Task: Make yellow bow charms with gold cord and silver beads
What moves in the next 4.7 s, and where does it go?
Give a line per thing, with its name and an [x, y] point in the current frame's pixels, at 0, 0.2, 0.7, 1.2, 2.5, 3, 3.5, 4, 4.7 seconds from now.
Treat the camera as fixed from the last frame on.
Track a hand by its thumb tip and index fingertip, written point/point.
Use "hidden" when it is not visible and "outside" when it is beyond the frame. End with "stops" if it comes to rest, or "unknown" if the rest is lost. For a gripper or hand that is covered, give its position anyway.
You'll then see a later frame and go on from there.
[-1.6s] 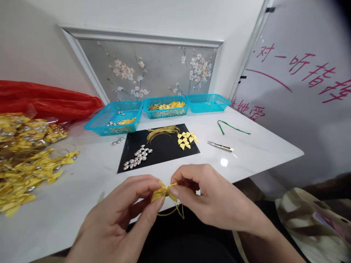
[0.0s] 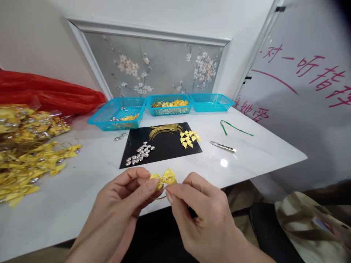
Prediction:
needle with yellow thread: [166, 189] [166, 189] [166, 190] [167, 196] [164, 202] stops
left hand: [159, 178]/[150, 179] [159, 178]/[149, 179] [159, 178]/[151, 180] [160, 179]/[152, 185] [161, 182]/[152, 184] [160, 180]/[151, 184] [159, 179]/[149, 185] [160, 182]/[150, 191] [160, 181]/[152, 185]
right hand: [177, 194]/[166, 206] [177, 194]/[169, 211] [174, 191]/[163, 196] [175, 190]/[163, 196] [172, 188]/[165, 201] [171, 187]/[163, 200] [171, 185]/[165, 201] [171, 187]/[164, 202] [170, 181]/[164, 197]

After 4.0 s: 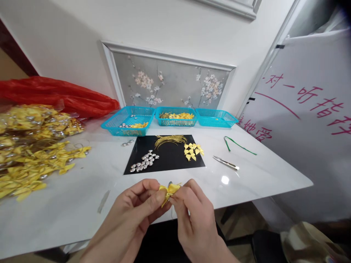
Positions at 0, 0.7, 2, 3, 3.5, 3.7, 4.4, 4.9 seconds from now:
yellow bow charm with gold loop and silver bead: [169, 191] [170, 190] [174, 194] [171, 189] [161, 186] [158, 187] [170, 189] [171, 189]
needle with yellow thread: [172, 212] [171, 212] [178, 223] [168, 225] [174, 218] [176, 215] [182, 209] [185, 210]
left hand: [170, 190]/[159, 198] [169, 189]/[160, 193] [168, 195]/[169, 194] [170, 192]/[170, 194] [157, 188]/[158, 189] [155, 188]/[157, 188] [162, 194]/[155, 189] [164, 192]/[164, 187]
right hand: [178, 197]/[171, 212] [178, 191]/[172, 206] [184, 189]/[178, 192] [191, 195]/[181, 211] unknown

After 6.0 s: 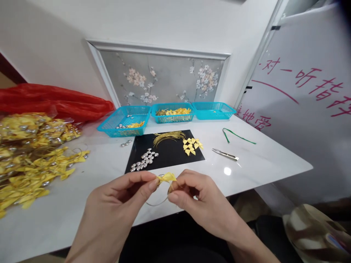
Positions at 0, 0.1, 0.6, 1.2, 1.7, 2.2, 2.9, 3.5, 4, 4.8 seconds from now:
yellow bow charm with gold loop and silver bead: [165, 182] [163, 181] [162, 183] [168, 185] [166, 184] [166, 184] [165, 189] [164, 190] [166, 191] [171, 192]
needle with yellow thread: [177, 205] [177, 202] [174, 195] [180, 198] [186, 197] [190, 199] [174, 190] [177, 188] [199, 198] [181, 187]
left hand: [156, 181]/[152, 179] [156, 179]/[152, 179] [157, 181]/[155, 179] [164, 185]/[160, 178] [153, 186]/[153, 174] [165, 188]/[159, 172] [167, 192]/[165, 179] [165, 194]/[163, 189] [163, 196]/[160, 195] [168, 197]/[164, 196]
right hand: [170, 191]/[172, 196] [172, 188]/[175, 199] [178, 191]/[180, 206] [173, 177]/[178, 190] [176, 174]/[181, 191] [179, 179]/[177, 186] [178, 188]/[173, 192] [180, 190]/[174, 189] [208, 191]/[190, 171] [184, 187]/[179, 189]

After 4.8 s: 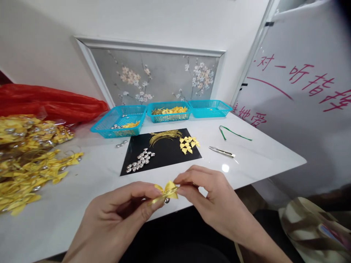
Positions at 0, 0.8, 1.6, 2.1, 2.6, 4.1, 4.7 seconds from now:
yellow bow charm with gold loop and silver bead: [166, 193] [164, 192] [162, 186] [159, 176] [157, 179] [158, 184] [159, 183]
needle with yellow thread: [177, 188] [185, 186] [175, 198] hidden hidden [164, 186] [165, 184]
left hand: [163, 198]/[158, 197] [158, 197]/[162, 200] [158, 192]/[157, 197] [156, 181]/[161, 184] [158, 182]/[162, 181] [157, 183]/[159, 195] [155, 181]/[157, 193]
right hand: [180, 187]/[174, 189] [185, 169]/[176, 175] [175, 180]/[170, 186] unknown

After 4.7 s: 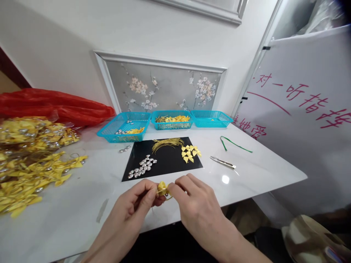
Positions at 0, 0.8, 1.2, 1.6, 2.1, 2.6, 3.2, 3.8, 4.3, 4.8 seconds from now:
yellow bow charm with gold loop and silver bead: [163, 190] [162, 193] [163, 189] [162, 187] [164, 191] [164, 189] [157, 183] [168, 188] [151, 182] [169, 194]
needle with yellow thread: [168, 191] hidden hidden hidden [195, 168] [196, 171] [207, 176] [217, 181] [241, 177] [198, 185]
left hand: [160, 187]/[161, 199] [161, 186]/[161, 200] [165, 191]/[167, 201] [163, 190]/[164, 198] [156, 189]/[157, 201] [152, 186]/[156, 192] [157, 183]/[139, 195] [163, 187]/[168, 187] [144, 184]/[144, 180] [166, 195]/[163, 187]
right hand: [180, 191]/[169, 195] [172, 193]/[168, 201] [169, 195]/[160, 200] [173, 192]/[160, 197] [221, 149]/[222, 154] [226, 150]/[224, 155] [252, 161]/[251, 163] [270, 168]/[270, 172] [287, 163]/[292, 163] [212, 171]/[208, 174]

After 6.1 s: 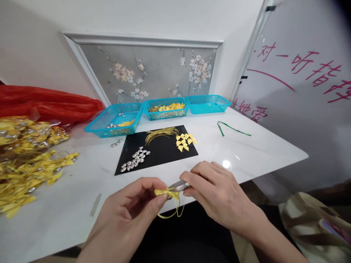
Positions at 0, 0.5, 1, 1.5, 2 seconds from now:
yellow bow charm with gold loop and silver bead: [167, 197] [167, 197] [167, 192] [170, 186] [171, 175]
metal thread snips: [180, 186] [179, 188] [193, 162] [207, 157] [222, 151]
left hand: [168, 193]/[165, 192] [168, 193]/[166, 193] [166, 190]/[163, 186] [168, 185]/[163, 171] [154, 188]/[156, 174]
right hand: [185, 186]/[183, 182] [183, 190]/[180, 184] [197, 165]/[191, 159] [210, 154]/[204, 150] [184, 174]/[182, 183]

